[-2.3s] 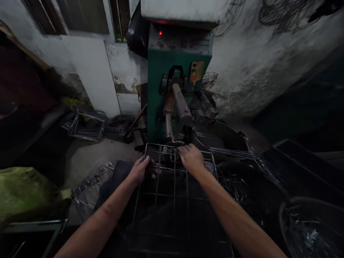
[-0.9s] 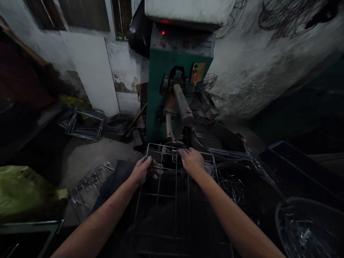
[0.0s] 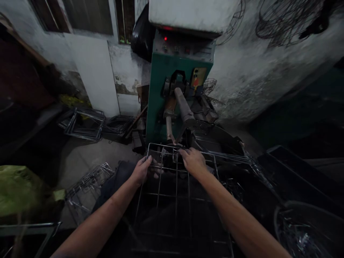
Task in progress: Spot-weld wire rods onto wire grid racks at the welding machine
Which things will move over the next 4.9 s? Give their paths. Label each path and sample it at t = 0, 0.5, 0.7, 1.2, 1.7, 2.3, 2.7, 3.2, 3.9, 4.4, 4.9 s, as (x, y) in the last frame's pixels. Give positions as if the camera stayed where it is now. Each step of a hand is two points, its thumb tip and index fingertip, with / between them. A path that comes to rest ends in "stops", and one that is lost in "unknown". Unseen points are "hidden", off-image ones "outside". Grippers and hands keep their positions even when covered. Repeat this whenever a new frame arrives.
right hand: (184, 156)/(178, 151) (185, 156)/(180, 151) (185, 156)/(179, 151) (185, 157)/(178, 151) (186, 155)/(181, 150) (184, 156)/(179, 152) (184, 156)/(179, 151) (190, 147)/(187, 145) (182, 154)/(180, 154) (183, 155)/(179, 152) (184, 151)/(181, 149)

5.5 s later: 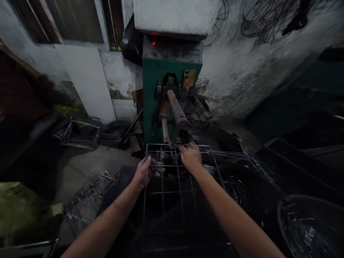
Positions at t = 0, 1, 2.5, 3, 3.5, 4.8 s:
wire grid rack: (181, 190) (174, 189) hidden (173, 203) (173, 204) (175, 200)
thin straight wire rod: hidden hidden hidden hidden (259, 236) (175, 191)
left hand: (152, 156)/(154, 162) (143, 163)/(144, 166) unknown
right hand: (182, 151)/(178, 149) (200, 154)/(197, 147) unknown

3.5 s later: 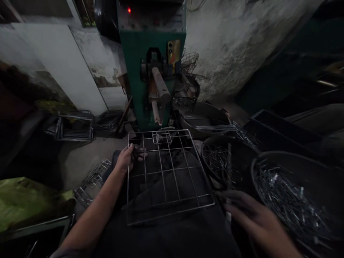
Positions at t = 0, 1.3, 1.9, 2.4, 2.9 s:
wire grid rack: (165, 171) (167, 167) (164, 155) (166, 147) (167, 147)
thin straight wire rod: (230, 179) (167, 161) (165, 152) (166, 144) (169, 149)
left hand: (136, 144)/(137, 148) (134, 141)/(136, 145) (133, 131)/(135, 136) (135, 126)/(137, 130) (134, 126)/(137, 130)
right hand: (213, 203)/(205, 190) (181, 212)/(168, 188) (177, 195)/(166, 174) (177, 182)/(166, 163) (182, 179)/(175, 159)

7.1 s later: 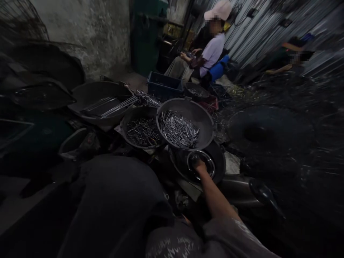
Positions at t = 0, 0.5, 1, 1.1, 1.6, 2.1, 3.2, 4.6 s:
small metal wire piece: hidden hidden (138, 165) (123, 168) (18, 219) outside outside (24, 178)

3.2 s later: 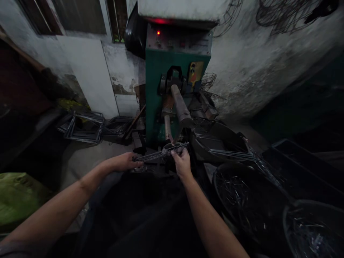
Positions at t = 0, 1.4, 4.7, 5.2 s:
wire grid rack: (161, 153) (167, 151) (170, 163) (171, 164)
small metal wire piece: (173, 150) (175, 157) hidden hidden
left hand: (145, 164)/(138, 167) (154, 162)/(146, 166) (148, 168)/(144, 169) (148, 169)/(144, 170)
right hand: (173, 151)/(178, 153) (173, 161)/(174, 161) unknown

